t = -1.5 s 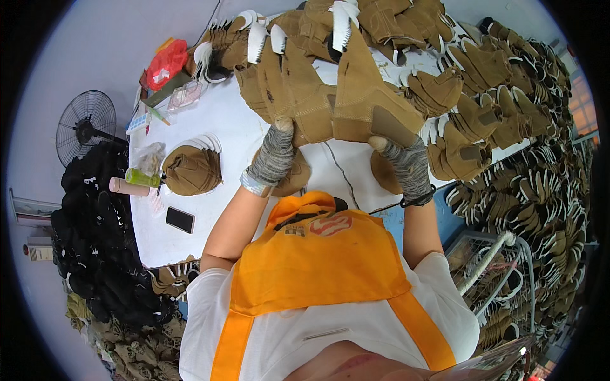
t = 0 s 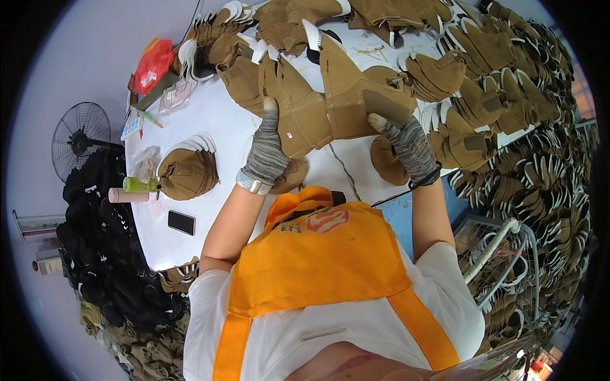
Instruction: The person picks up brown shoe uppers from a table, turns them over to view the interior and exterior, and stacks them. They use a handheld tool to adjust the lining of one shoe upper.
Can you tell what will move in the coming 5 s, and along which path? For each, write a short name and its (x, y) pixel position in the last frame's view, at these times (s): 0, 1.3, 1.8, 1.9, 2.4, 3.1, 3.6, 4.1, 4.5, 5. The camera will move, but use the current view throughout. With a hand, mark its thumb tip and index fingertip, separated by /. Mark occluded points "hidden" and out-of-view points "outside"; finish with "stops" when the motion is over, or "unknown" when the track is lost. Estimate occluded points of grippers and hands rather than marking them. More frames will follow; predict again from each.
brown shoe upper with white toe edge: (360, 95) (384, 81) (428, 59) (409, 55) (286, 85) (311, 92) (415, 68) (376, 86) (371, 92) (371, 92)
brown shoe upper with white toe edge: (294, 110) (343, 106) stops
brown shoe upper with white toe edge: hidden hidden hidden hidden hidden hidden (244, 88) (239, 114) (248, 102) (316, 106)
left hand: (268, 98)/(304, 98) (317, 129)/(323, 133) (345, 120)/(350, 116) (343, 104)/(348, 89) (252, 115)/(278, 87) (280, 134)/(285, 99) (208, 125)/(230, 97) (206, 123)/(230, 99) (219, 103)/(245, 82) (258, 104)/(289, 92)
right hand: (373, 119)/(375, 106) (392, 94)/(398, 78) (445, 100)/(464, 86) (430, 108)/(455, 81) (341, 144)/(390, 91) (374, 119)/(388, 94) (433, 79)/(441, 80) (384, 107)/(403, 96) (386, 77)/(404, 66) (368, 79)/(367, 54)

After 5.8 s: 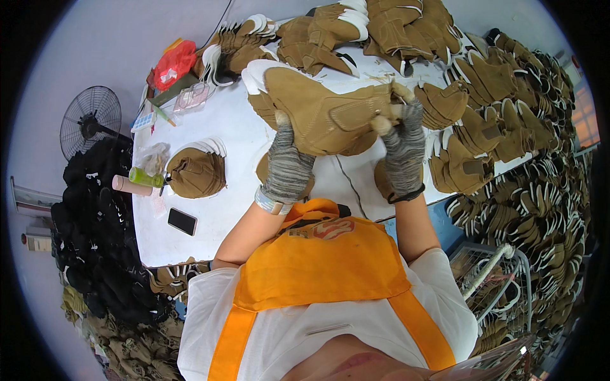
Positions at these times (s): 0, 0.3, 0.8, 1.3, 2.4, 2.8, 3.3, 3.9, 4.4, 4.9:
brown shoe upper with white toe edge: (329, 110) (428, 64) (431, 83) (415, 77) (416, 81) (417, 81) (431, 96) (389, 112) (394, 114) (394, 114)
brown shoe upper with white toe edge: hidden (289, 96) (276, 110) (295, 115) (281, 107) (281, 109) hidden hidden (283, 111) (279, 119)
left hand: (281, 115)/(309, 104) (243, 110)/(276, 93) (235, 112)/(276, 96) (248, 104)/(287, 93) (246, 119)/(258, 101) (278, 122)/(269, 106) unknown
right hand: (371, 122)/(391, 100) (494, 116)/(486, 100) (490, 132)/(484, 116) (481, 125)/(472, 109) (479, 129)/(471, 113) (476, 128)/(469, 114) (456, 99)/(465, 102) (402, 115)/(409, 106) (409, 105)/(414, 99) (326, 148)/(335, 118)

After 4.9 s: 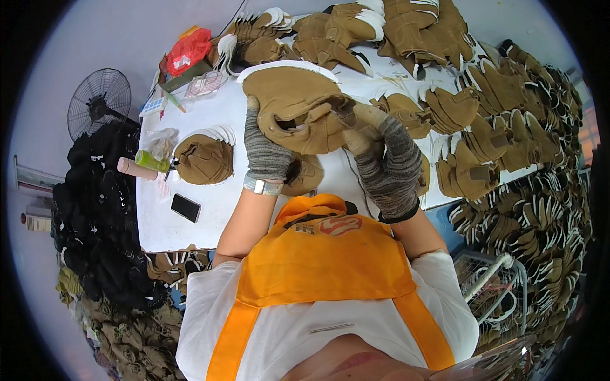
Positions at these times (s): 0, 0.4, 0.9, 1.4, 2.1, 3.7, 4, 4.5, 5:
brown shoe upper with white toe edge: (297, 107) (292, 133) (302, 125) (300, 162) (284, 125) (284, 149) (348, 171) (354, 176) (321, 167)
left hand: (249, 100)/(278, 85) (251, 115)/(285, 100) (255, 137)/(257, 126) (266, 120)/(286, 115) (239, 139)/(259, 121) (261, 155)/(279, 135) (336, 194)/(336, 179) (330, 196)/(340, 185) (291, 175)/(303, 165)
right hand: (344, 137)/(356, 109) (330, 145)/(338, 136) (331, 148)/(348, 135) (343, 166)/(361, 148) (357, 145)/(364, 134) (339, 145)/(337, 127) (363, 161)/(352, 152) (384, 168)/(375, 163) (377, 155)/(369, 147)

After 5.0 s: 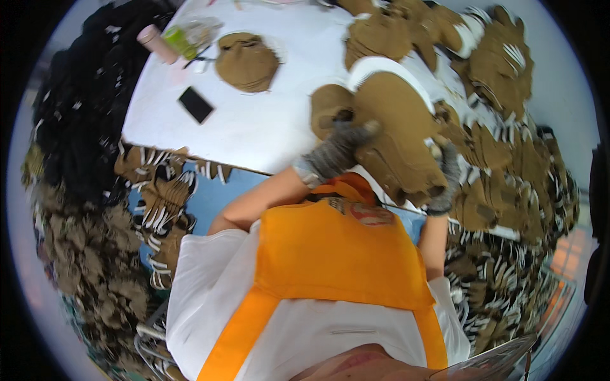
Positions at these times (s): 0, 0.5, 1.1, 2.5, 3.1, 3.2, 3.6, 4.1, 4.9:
brown shoe upper with white toe edge: (398, 133) (377, 113) (333, 121) (243, 148) (301, 130) (318, 145) stops
brown shoe upper with white toe edge: (330, 108) (330, 108) (330, 108) (339, 106) (346, 88) (351, 82) (324, 75) (327, 79) (338, 83)
left hand: (373, 125)/(382, 121) (350, 105)/(359, 99) (257, 110)/(297, 95) (192, 171)/(216, 152) (268, 128)/(270, 127) (260, 118)/(260, 113) (287, 74)/(312, 69) (293, 71)/(324, 66) (304, 70)/(333, 70)
right hand: (444, 152)/(440, 141) (446, 151)/(445, 146) (352, 151)/(353, 145) (367, 106)/(370, 95) (368, 109)/(382, 88) (368, 114)/(384, 90) (358, 129)/(397, 90) (364, 145)/(416, 103) (362, 149)/(393, 110)

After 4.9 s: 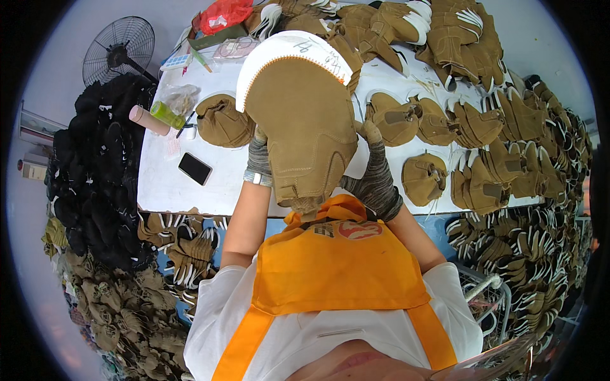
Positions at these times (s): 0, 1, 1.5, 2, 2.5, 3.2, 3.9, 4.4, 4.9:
brown shoe upper with white toe edge: (303, 119) (326, 123) (331, 111) (425, 76) (402, 64) (364, 49) (355, 59) (337, 91) (311, 130)
brown shoe upper with white toe edge: hidden hidden hidden (288, 111) (294, 111) (272, 122) (233, 141) (217, 160) (204, 157)
left hand: (260, 123)/(290, 111) (276, 131)/(298, 120) (277, 130)/(290, 113) (251, 124)/(277, 111) (253, 123)/(279, 109) (242, 143)/(261, 124) (197, 165)/(222, 135) (184, 183)/(206, 157) (210, 176)/(203, 166)
right hand: (331, 175)/(351, 129) (356, 138)/(373, 116) (393, 127)/(393, 111) (459, 135)/(441, 115) unknown

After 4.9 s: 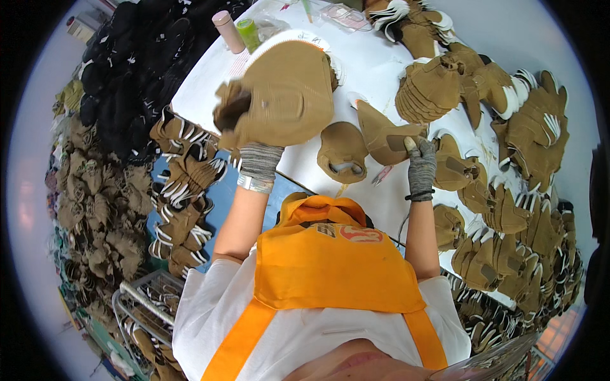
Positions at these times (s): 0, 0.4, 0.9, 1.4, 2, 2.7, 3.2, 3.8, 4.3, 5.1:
brown shoe upper with white toe edge: (389, 133) (373, 132) stops
brown shoe upper with white toe edge: (281, 95) (272, 105) (279, 101) (296, 50) (315, 66) (294, 82) (307, 74) (315, 77) (317, 67) (318, 70)
stack of brown shoe uppers: (314, 73) (314, 73) (314, 73) hidden hidden (327, 81) (322, 83) (326, 87) (328, 81) (328, 81)
left hand: (278, 116)/(272, 103) (268, 131)/(265, 123) (241, 107)/(256, 94) (252, 38)/(266, 35) (287, 50)/(291, 58) (266, 73)/(272, 77) (292, 55)/(290, 61) (299, 54)/(298, 61) (305, 55)/(307, 64) (302, 79)/(295, 57)
right hand: (405, 143)/(412, 140) (382, 152)/(389, 144) (348, 142)/(351, 129) (339, 40)/(328, 45) (347, 60)/(345, 67) (314, 94)/(317, 98) (329, 88)/(332, 92) (339, 94)/(345, 96) (382, 182)/(388, 181) (412, 168)/(410, 166)

